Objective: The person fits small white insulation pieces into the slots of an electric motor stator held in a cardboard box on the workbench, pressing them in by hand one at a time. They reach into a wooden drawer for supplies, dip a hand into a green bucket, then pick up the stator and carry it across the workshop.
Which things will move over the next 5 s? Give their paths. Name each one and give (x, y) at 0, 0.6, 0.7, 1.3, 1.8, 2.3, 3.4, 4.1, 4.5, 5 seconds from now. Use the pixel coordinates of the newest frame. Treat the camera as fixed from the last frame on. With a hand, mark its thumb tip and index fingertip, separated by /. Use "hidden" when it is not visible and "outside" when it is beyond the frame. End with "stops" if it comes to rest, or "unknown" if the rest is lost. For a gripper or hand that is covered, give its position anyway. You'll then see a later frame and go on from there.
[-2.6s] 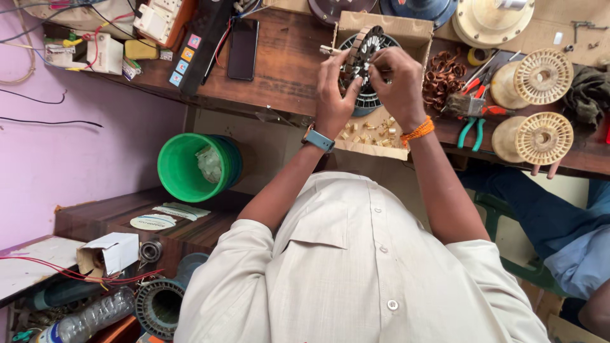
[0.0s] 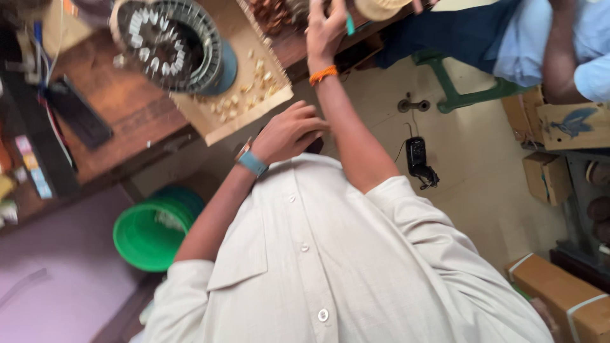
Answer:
round slotted motor stator with shaft: (152, 40) (152, 40) (149, 43) (138, 46) (122, 50) (212, 67) (423, 153) (497, 143) (564, 135) (524, 175)
left hand: (314, 132)/(327, 123) (124, 65)/(92, 43) (137, 61)/(106, 36) (103, 55)/(99, 39) (151, 72)/(67, 57) (153, 46)/(190, 27) (395, 112)/(411, 110) (481, 97)/(493, 108) (555, 84)/(559, 102) (513, 133)/(518, 136)
right hand: outside (346, 172)/(347, 174) (345, 181)/(346, 181) (346, 144)/(344, 143) (349, 176)/(347, 175) (348, 193)/(346, 193) (398, 234)/(393, 231) (438, 246)/(434, 241) (453, 247)/(450, 242) (460, 276)/(455, 271)

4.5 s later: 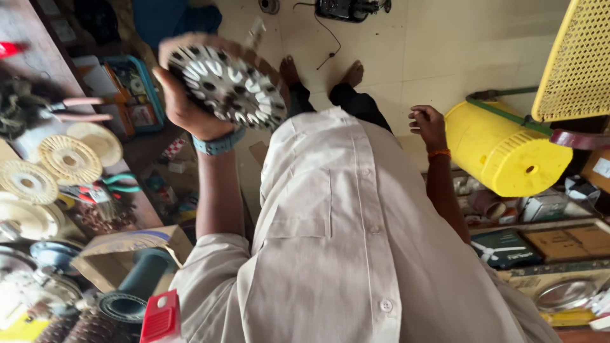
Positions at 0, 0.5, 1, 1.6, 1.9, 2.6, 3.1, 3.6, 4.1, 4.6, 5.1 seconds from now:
round slotted motor stator with shaft: (225, 84) (285, 86) (319, 47) (338, 45) (294, 74) (309, 68) (269, 144) (262, 222) (300, 170) (304, 137) (303, 133)
small flanged metal pipe stand: (269, 5) (269, 5) (269, 5) (269, 5) (269, 5) (269, 5) (269, 5) (269, 5) (269, 5) (235, 116) (226, 123)
left hand: (161, 76)/(191, 56) (233, 96)/(249, 67) (271, 56)/(288, 24) (291, 53)/(311, 21) (253, 96)/(264, 68) (270, 100)/(274, 80) (243, 180)/(241, 157) (260, 251)/(252, 240) (300, 188)/(294, 177) (305, 148)/(299, 146) (301, 146)/(299, 140)
right hand: (410, 103)/(405, 100) (463, 95)/(457, 94) (462, 107)/(455, 106) (458, 98)/(450, 98) (467, 65)/(458, 65) (444, 73)/(439, 74) (385, 49)/(381, 49) (359, 99)/(362, 96) (261, 121)/(261, 118) (240, 153)/(234, 151) (230, 133)/(220, 136)

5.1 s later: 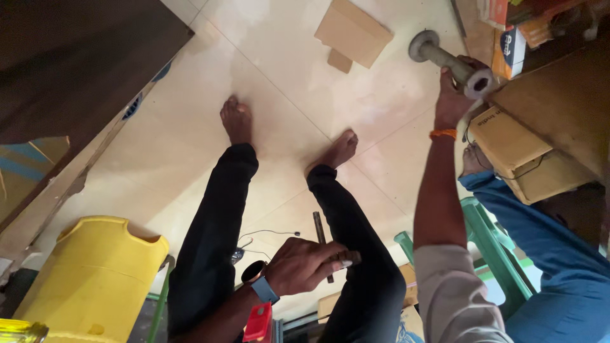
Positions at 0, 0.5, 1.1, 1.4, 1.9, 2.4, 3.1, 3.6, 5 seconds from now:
round slotted motor stator with shaft: (341, 260) (333, 272) (324, 254) (327, 250) (324, 253) (322, 235) outside outside outside
small flanged metal pipe stand: (450, 65) (455, 51) stops
small white insulation piece: hidden hidden outside outside outside (346, 102) hidden hidden hidden
left hand: (339, 266)/(343, 254) (339, 284)/(336, 274) (326, 246)/(324, 239) (324, 243)/(324, 237) (321, 241)/(321, 235) (329, 230)/(331, 220) outside unknown
right hand: (444, 59)/(473, 47) (393, 28)/(399, 21) outside outside outside (352, 74)/(341, 65) unknown

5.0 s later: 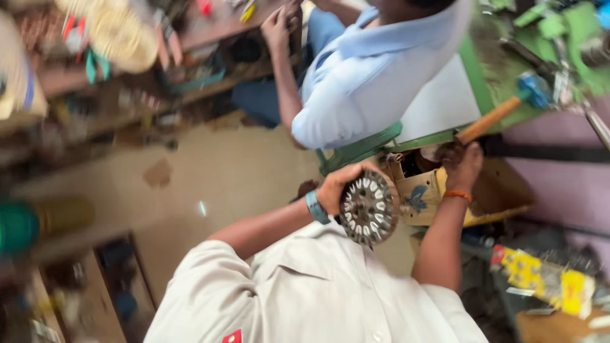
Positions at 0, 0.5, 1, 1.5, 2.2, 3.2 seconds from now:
round slotted motor stator with shaft: (369, 207) (267, 223) (133, 251) (71, 317) (8, 282) (52, 246)
blue-headed hammer with wooden handle: (498, 114) (487, 136) (275, 216) (88, 50) outside hidden
left hand: (355, 165)/(377, 173) (225, 219)/(246, 198) (90, 256)/(107, 234) (32, 335)/(41, 325) outside (12, 249)/(39, 228)
right hand: (481, 135)/(468, 133) (459, 141)/(463, 148) (278, 237)/(282, 230) (98, 55)/(104, 63) outside (228, 255)/(232, 249)

